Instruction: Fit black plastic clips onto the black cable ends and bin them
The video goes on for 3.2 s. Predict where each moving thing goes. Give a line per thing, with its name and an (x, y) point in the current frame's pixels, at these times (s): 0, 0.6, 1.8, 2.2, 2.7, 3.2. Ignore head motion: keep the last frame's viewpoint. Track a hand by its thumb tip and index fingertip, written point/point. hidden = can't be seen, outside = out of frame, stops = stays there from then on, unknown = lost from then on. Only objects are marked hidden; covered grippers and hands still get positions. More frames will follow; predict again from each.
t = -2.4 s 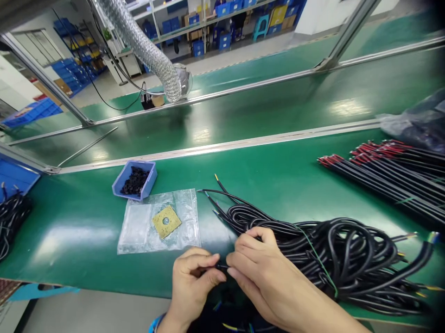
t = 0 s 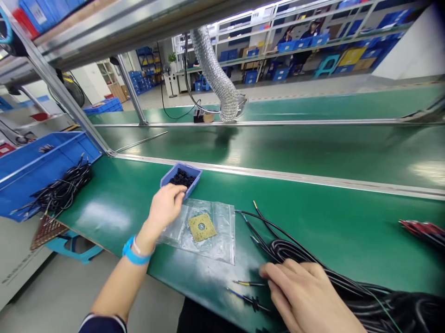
black cable with yellow tip: (256, 284) (259, 278) (277, 296) (279, 298) (282, 280) (282, 275)
black plastic clip: hidden (218, 224) (238, 247) (210, 223) (222, 230) (255, 262)
left hand: (183, 195)/(188, 192) (194, 203)/(192, 206) (237, 241)/(238, 243) (209, 224)/(211, 224) (223, 232)/(223, 239) (257, 256)/(249, 266)
right hand: (273, 278)/(264, 282) (278, 276)/(269, 286) (289, 289)/(280, 290) (292, 287)/(285, 294) (296, 280)/(283, 279) (297, 281)/(288, 283)

